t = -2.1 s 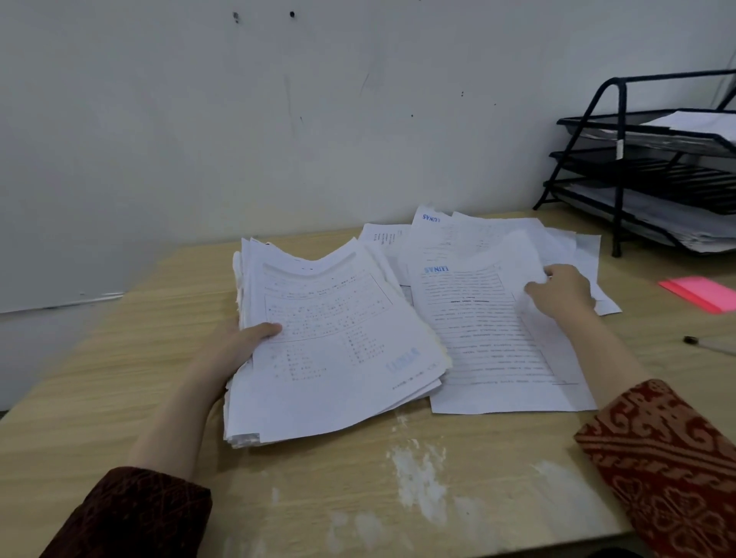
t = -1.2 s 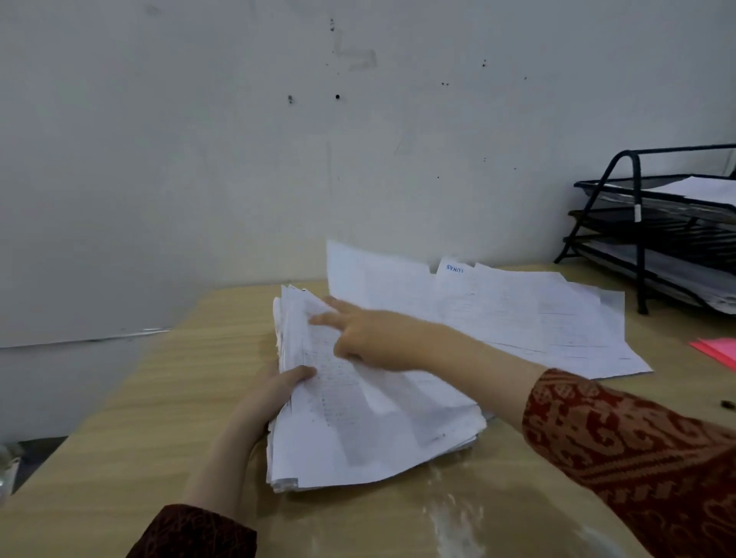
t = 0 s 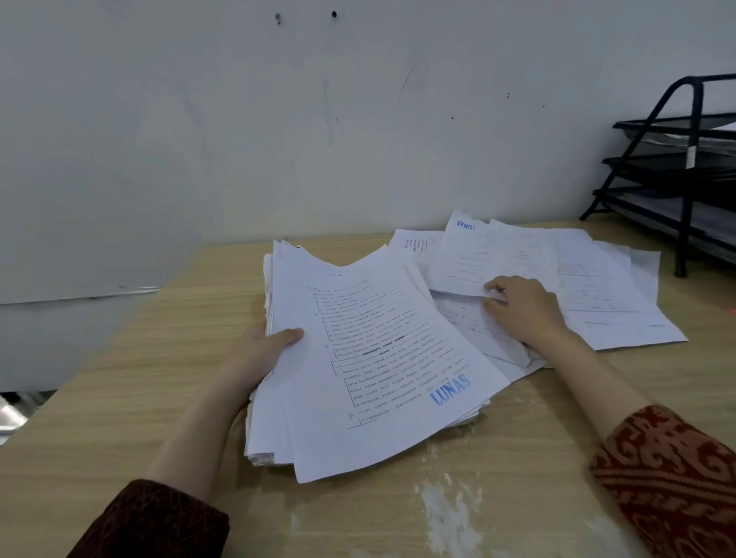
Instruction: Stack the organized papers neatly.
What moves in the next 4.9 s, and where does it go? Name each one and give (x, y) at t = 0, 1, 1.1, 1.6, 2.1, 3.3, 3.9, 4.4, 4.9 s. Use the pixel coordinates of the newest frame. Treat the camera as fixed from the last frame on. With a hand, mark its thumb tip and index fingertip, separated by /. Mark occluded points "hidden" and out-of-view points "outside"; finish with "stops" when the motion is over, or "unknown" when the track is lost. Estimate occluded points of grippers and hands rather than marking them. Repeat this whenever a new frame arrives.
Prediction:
stamped sheet with dense text: (379, 362) (378, 362) (382, 361) (359, 452) (370, 448) hidden hidden hidden hidden
stamped sheet with two columns: (495, 262) (463, 331) (460, 335) (387, 340) (366, 339) stops
stamped half-filled worksheet: hidden hidden hidden hidden hidden (537, 279) (525, 279) (530, 281) (515, 335)
right hand: (486, 295)/(486, 284) (359, 251)/(371, 251) (348, 245)/(361, 249) (335, 246)/(339, 250) (354, 241)/(354, 235) (520, 304)/(534, 295) (530, 296)/(531, 299) (540, 301)/(536, 309) (461, 253)/(449, 250)

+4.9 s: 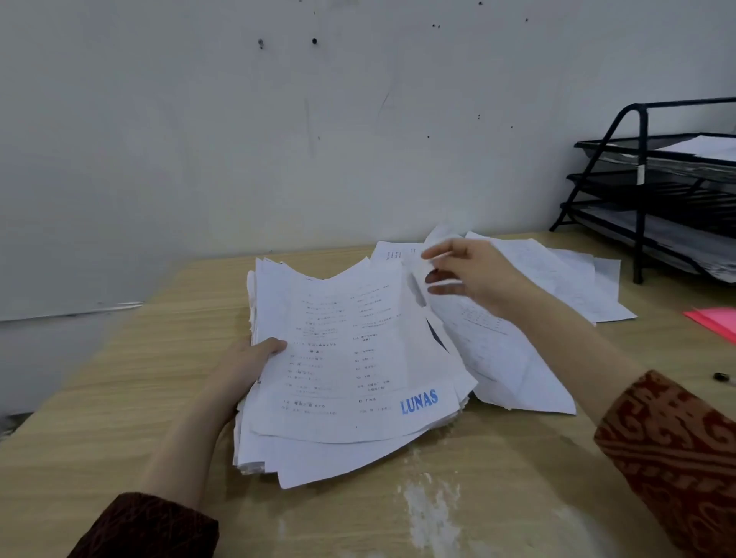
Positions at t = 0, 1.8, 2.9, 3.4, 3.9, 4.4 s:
thick stack of papers: (345, 368) (349, 366) (315, 256) (273, 262) (266, 256) (263, 277)
stamped half-filled worksheet: (489, 339) (367, 359) (331, 262) (291, 269) (273, 255) (272, 276)
left hand: (286, 338)/(280, 343) (267, 313)/(285, 329) (247, 274)/(230, 248) (194, 247)/(173, 237) (142, 109)/(96, 108) (149, 122)/outside
right hand: (437, 264)/(426, 261) (403, 267)/(397, 270) (398, 242)/(389, 214) (342, 241)/(349, 204) (337, 124)/(359, 128) (327, 198)/(342, 175)

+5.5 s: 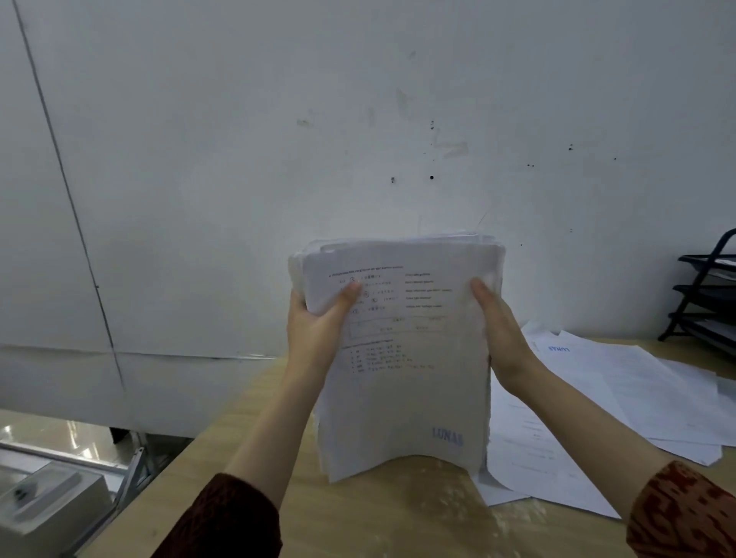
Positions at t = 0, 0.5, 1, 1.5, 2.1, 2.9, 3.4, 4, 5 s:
thick stack of papers: (400, 351) (395, 346) (393, 420) (384, 420) (383, 423) (385, 424) (374, 433) (386, 430) (411, 438)
stamped half-filled worksheet: (400, 351) (395, 346) (393, 414) (384, 414) (383, 418) (385, 418) (368, 438) hidden hidden
sheet with partial LUNA stamp: (552, 437) (552, 437) (552, 437) (552, 437) (562, 444) (576, 451) (449, 388) (385, 414) (428, 427)
stamped handwritten sheet: hidden hidden hidden (563, 372) (563, 372) (563, 372) (563, 372) (563, 372) (546, 387)
left hand: (359, 282)/(330, 273) (366, 378)/(344, 363) (363, 404)/(357, 400) (352, 407)/(349, 410) (351, 405)/(348, 410) (351, 407)/(348, 414) (353, 404)/(349, 414) (349, 391)/(346, 404) (373, 426)/(371, 422)
right hand: (469, 280)/(445, 280) (444, 394)/(452, 372) (457, 401)/(459, 402) (497, 464)/(478, 434) (507, 431)/(482, 429) (501, 401)/(504, 402) (458, 319)/(456, 319) (434, 366)/(434, 363) (577, 393)/(571, 397)

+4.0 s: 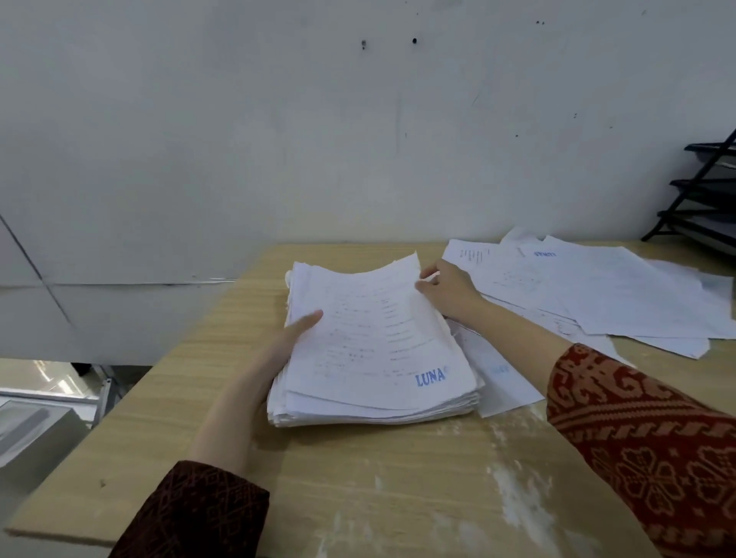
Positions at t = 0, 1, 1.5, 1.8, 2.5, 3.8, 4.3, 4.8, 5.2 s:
thick stack of papers: (370, 350) (398, 355) (387, 357) (396, 355) (399, 354) (391, 354) (396, 349) (400, 356) (399, 355)
sheet with partial LUNA stamp: (374, 336) (432, 349) (392, 341) hidden hidden hidden hidden hidden hidden
stamped handwritten sheet: (558, 282) (558, 292) (457, 372) (423, 354) (411, 333) (363, 376) hidden hidden hidden
mostly blank sheet: (644, 293) (644, 293) (644, 293) (644, 293) (644, 293) (449, 315) (410, 337) (408, 347) (409, 346)
worksheet with drawing: hidden hidden hidden hidden hidden (563, 281) (563, 281) (544, 276) (539, 276)
left hand: (325, 310)/(322, 325) (355, 347)/(353, 342) (349, 350)/(351, 349) (330, 313)/(349, 342) (350, 339)/(352, 337) (344, 342)/(347, 346) (347, 344)/(350, 345) stops
right hand: (420, 278)/(420, 275) (577, 297)/(569, 302) (530, 305)/(502, 307) (495, 269)/(478, 274) (396, 246)/(387, 243) (411, 370)/(391, 360) (384, 350)/(356, 344) (524, 313)/(539, 291) (568, 292)/(552, 278)

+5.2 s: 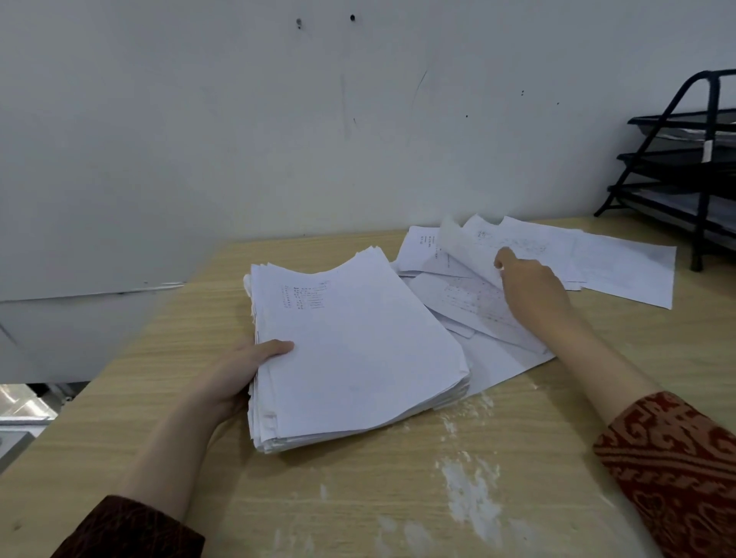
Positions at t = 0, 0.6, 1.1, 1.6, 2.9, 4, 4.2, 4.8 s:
worksheet with drawing: (489, 259) (498, 288) (367, 367) (341, 338) hidden hidden hidden hidden
worksheet with table: hidden hidden hidden (456, 256) (346, 343) (355, 335) (354, 338) hidden
torn sheet with circled mark: (471, 305) (471, 305) (471, 305) (471, 305) (471, 305) (508, 301) (472, 317) (354, 338)
left hand: (294, 345)/(303, 344) (295, 344)/(301, 342) (292, 338)/(305, 348) (272, 308)/(300, 320) (267, 300)/(300, 317) (292, 342)/(300, 342) (291, 343)/(299, 342) (280, 324)/(299, 338)
right hand: (518, 273)/(503, 260) (452, 262)/(456, 271) (316, 236)/(317, 240) (302, 244)/(299, 246) (436, 337)/(407, 356) (486, 278)/(445, 236) (434, 259)/(387, 249) (300, 277)/(328, 272)

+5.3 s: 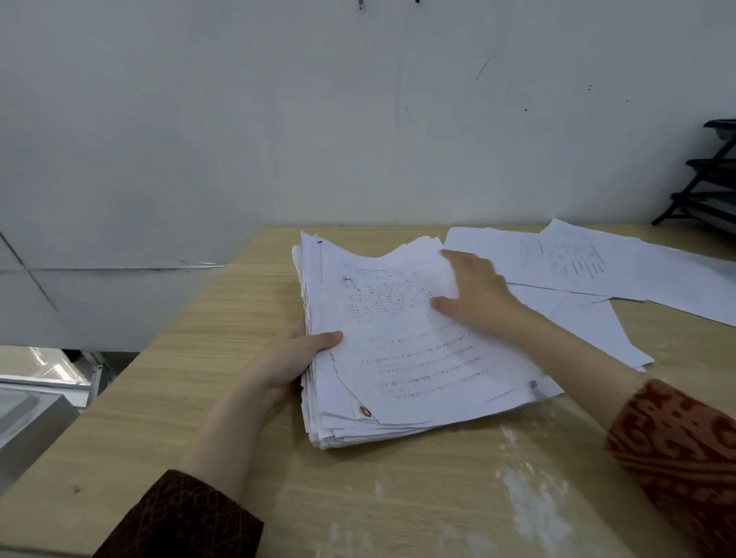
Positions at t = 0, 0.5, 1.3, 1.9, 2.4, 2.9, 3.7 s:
thick stack of papers: (397, 347) (401, 329) (407, 348) (400, 347) (403, 347) stops
torn sheet with circled mark: (420, 339) (427, 306) (478, 275) (412, 335) (417, 335) (416, 334) hidden
stamped exercise sheet: (512, 257) (512, 257) (512, 257) (512, 257) (512, 253) (505, 230) (440, 344)
left hand: (344, 331)/(346, 324) (346, 322)/(345, 306) (347, 323)/(351, 314) (330, 289)/(351, 305) (348, 331)/(349, 328) (346, 330)/(349, 327) (353, 329)/(351, 328)
right hand: (427, 296)/(441, 250) (482, 277)/(486, 276) (485, 210)/(480, 218) (337, 295)/(314, 295) (499, 292)/(521, 258) (537, 239)/(526, 246) (483, 315)/(465, 309)

